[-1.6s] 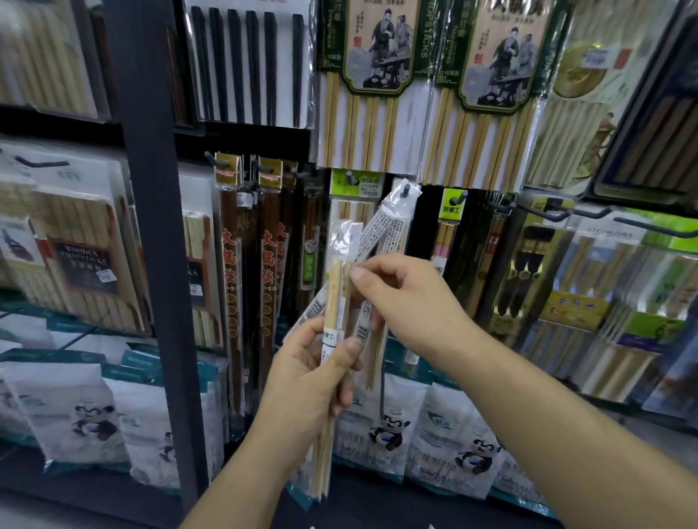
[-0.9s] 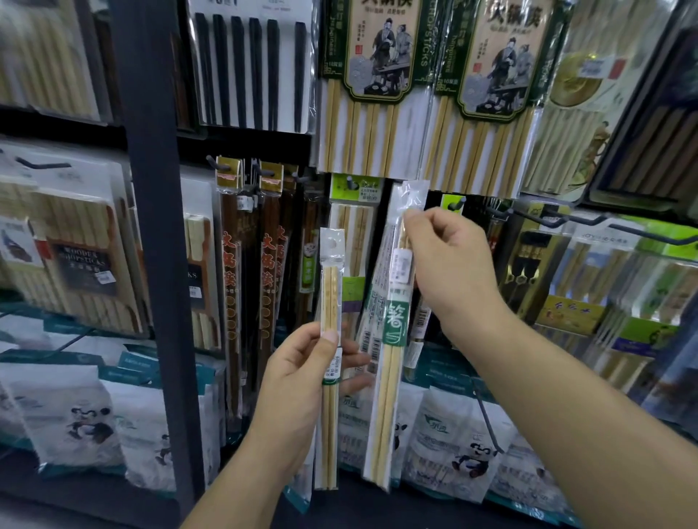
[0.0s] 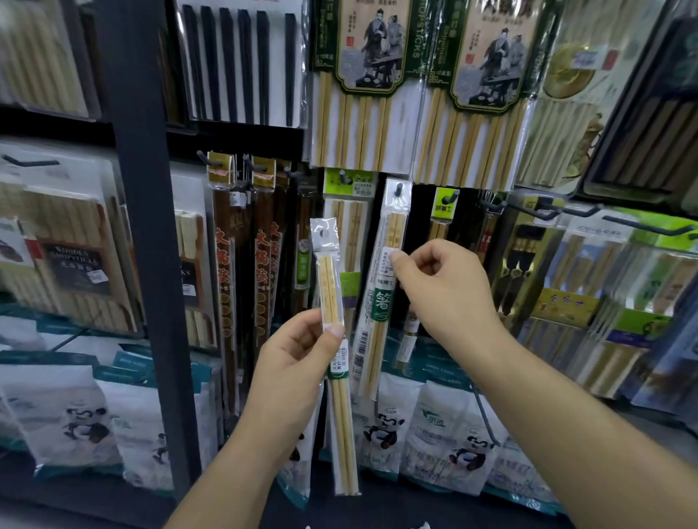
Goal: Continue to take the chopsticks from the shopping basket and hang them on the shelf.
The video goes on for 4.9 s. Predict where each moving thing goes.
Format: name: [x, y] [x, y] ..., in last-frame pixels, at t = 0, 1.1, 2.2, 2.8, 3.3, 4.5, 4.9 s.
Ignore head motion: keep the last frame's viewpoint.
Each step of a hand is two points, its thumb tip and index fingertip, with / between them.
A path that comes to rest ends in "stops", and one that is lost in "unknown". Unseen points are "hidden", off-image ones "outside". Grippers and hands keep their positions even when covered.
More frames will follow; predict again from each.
clear chopstick pack with dark green label: [337, 358] [390, 319] [383, 280] [384, 271] [384, 277] hidden hidden
left hand: [342, 323]/[346, 313] [382, 290]/[393, 292] [390, 215]/[383, 212] [389, 222]/[389, 224] [388, 233]/[387, 236] outside outside
right hand: [394, 246]/[404, 275] [410, 196]/[419, 222] [396, 249]/[403, 223] [399, 245]/[398, 225] [399, 248]/[395, 232] outside outside

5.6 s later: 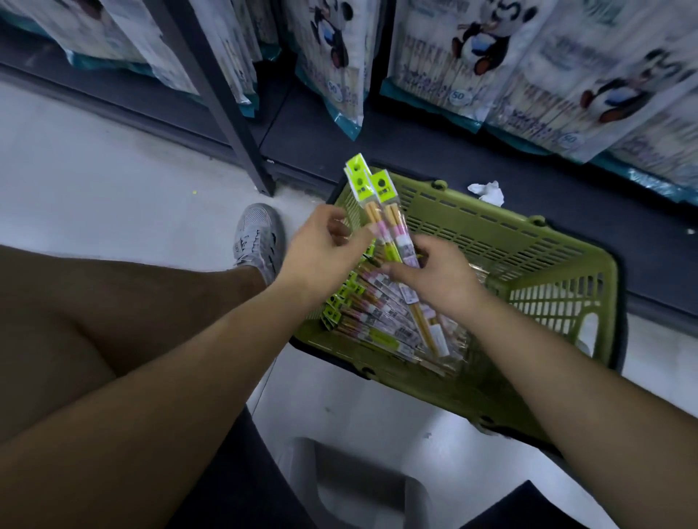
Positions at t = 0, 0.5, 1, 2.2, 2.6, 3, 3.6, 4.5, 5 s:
bunch of lime-tagged chopstick packs: [401, 262] [288, 244] [293, 264] [491, 27] hidden hidden hidden hidden hidden
left hand: [374, 224]/[347, 215] [299, 196]/[298, 213] [305, 221]/[301, 233] outside unknown
right hand: [379, 266]/[391, 261] [390, 291]/[394, 286] [384, 325]/[398, 295] outside unknown

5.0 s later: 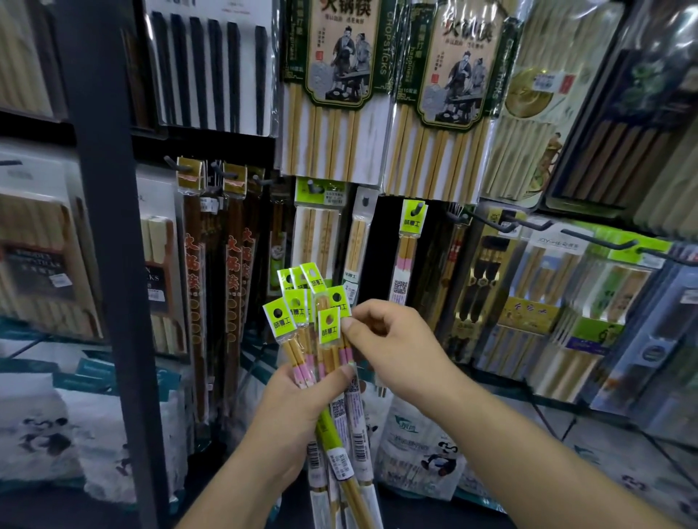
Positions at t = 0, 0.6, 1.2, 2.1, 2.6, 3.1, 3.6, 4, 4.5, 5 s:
lime-tagged chopstick pack: [353, 404] [401, 316] [390, 293] hidden hidden hidden hidden hidden hidden hidden
lime-tagged chopstick pack: hidden hidden hidden [401, 318] [399, 325] [394, 290] hidden hidden hidden hidden
lime-tagged chopstick pack: hidden hidden hidden hidden hidden [354, 377] [402, 315] [398, 326] [402, 312] [392, 295]
left hand: [353, 368]/[349, 355] [337, 364]/[332, 355] [350, 364]/[341, 355] [349, 352]/[345, 364] [339, 346]/[344, 363] [351, 352]/[358, 352] [339, 350]/[341, 355] [340, 351]/[342, 358] [344, 352]/[341, 355] [357, 358]/[354, 344]
right hand: [341, 317]/[340, 331] [427, 216]/[416, 244] [420, 252]/[415, 269] [428, 218]/[417, 238] [421, 233]/[415, 253] [340, 315]/[350, 330] [417, 229]/[407, 258] [413, 239]/[408, 273] [411, 251]/[414, 289] [348, 330]/[357, 348]

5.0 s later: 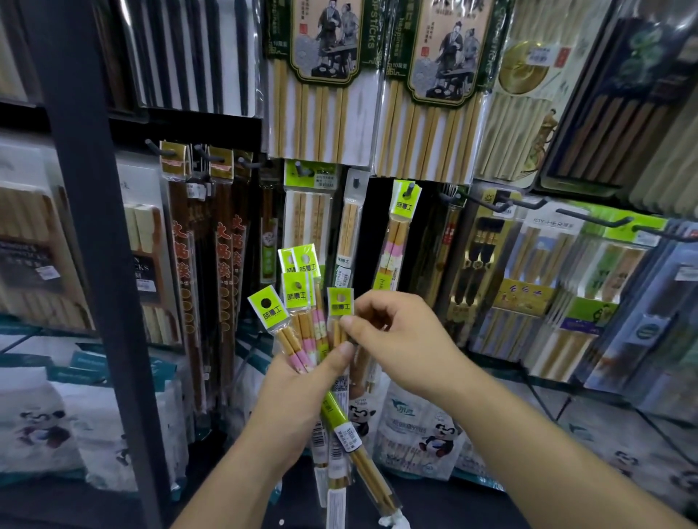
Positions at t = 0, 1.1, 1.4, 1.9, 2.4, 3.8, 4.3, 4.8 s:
bunch of lime-tagged chopstick packs: [325, 387] [318, 391] [326, 395] [310, 377] [306, 392] [320, 384] [310, 380] [313, 376]
lime-tagged chopstick pack: [339, 409] [387, 286] [389, 276] hidden hidden hidden hidden hidden
lime-tagged chopstick pack: hidden hidden [338, 372] [382, 295] [395, 311] [388, 270] [388, 270] hidden
lime-tagged chopstick pack: hidden hidden hidden hidden hidden [330, 389] [354, 363] [402, 323]
left hand: [351, 342]/[348, 328] [329, 336]/[327, 350] [350, 347]/[354, 351] [319, 333]/[332, 332] [304, 319]/[321, 336] [338, 342]/[349, 321] [317, 329]/[329, 321] [316, 334]/[326, 324]
right hand: [342, 314]/[350, 333] [417, 222]/[413, 250] [339, 303]/[341, 318] [402, 222]/[396, 230] [413, 215]/[401, 236] [326, 320]/[347, 324] [355, 287]/[365, 293] [415, 210]/[406, 233]

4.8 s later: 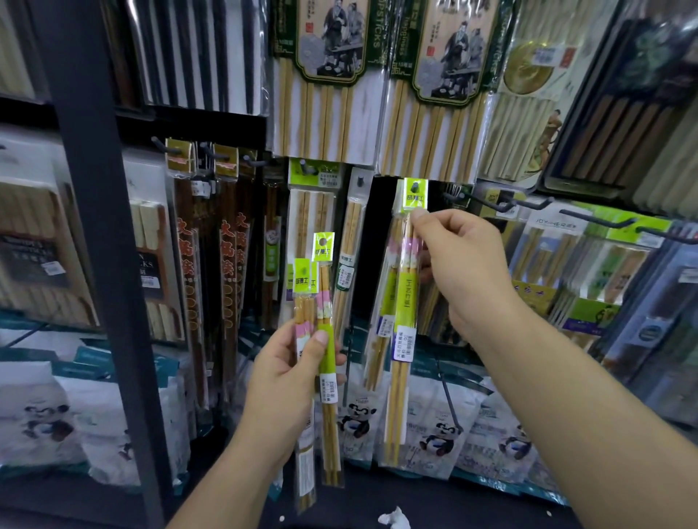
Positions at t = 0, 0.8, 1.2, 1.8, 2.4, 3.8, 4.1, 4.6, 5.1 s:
bunch of lime-tagged chopstick packs: [315, 373] [320, 386] [313, 383] [319, 388] hidden hidden hidden hidden hidden
lime-tagged chopstick pack: [405, 322] [389, 299] hidden hidden hidden hidden hidden hidden hidden
lime-tagged chopstick pack: [327, 360] [356, 354] [401, 314] [387, 294] hidden hidden hidden hidden hidden
lime-tagged chopstick pack: hidden hidden hidden [329, 382] [384, 305] hidden hidden hidden hidden
lime-tagged chopstick pack: hidden hidden hidden [318, 388] [319, 375] [379, 320] [391, 314] [392, 296] [391, 290]
left hand: [319, 331]/[329, 322] [345, 342]/[354, 318] [337, 343]/[343, 317] [329, 342]/[343, 342] [324, 335]/[341, 336] [396, 284]/[396, 261] [405, 266]/[411, 258] [403, 274]/[394, 270] [401, 205]/[393, 204]
right hand: [419, 209]/[410, 232] [376, 256]/[370, 282] [421, 203]/[414, 233] [365, 265]/[366, 287] [423, 197]/[408, 231] [412, 212]/[404, 238] [423, 199]/[415, 227] [420, 231]/[414, 250] [407, 259]/[416, 222]

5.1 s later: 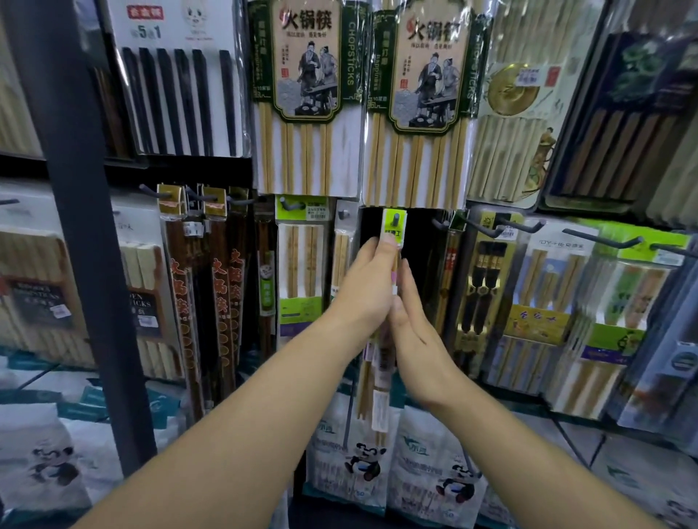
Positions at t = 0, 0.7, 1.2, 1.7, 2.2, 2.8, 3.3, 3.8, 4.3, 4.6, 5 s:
lime-tagged chopstick pack: [387, 322] [384, 303] [378, 310] hidden hidden hidden hidden hidden hidden hidden hidden
left hand: [388, 235]/[385, 234] [407, 274]/[368, 244] outside outside outside outside outside outside outside outside outside
right hand: [391, 293]/[406, 251] [388, 308]/[405, 268] outside outside outside outside outside outside outside outside outside

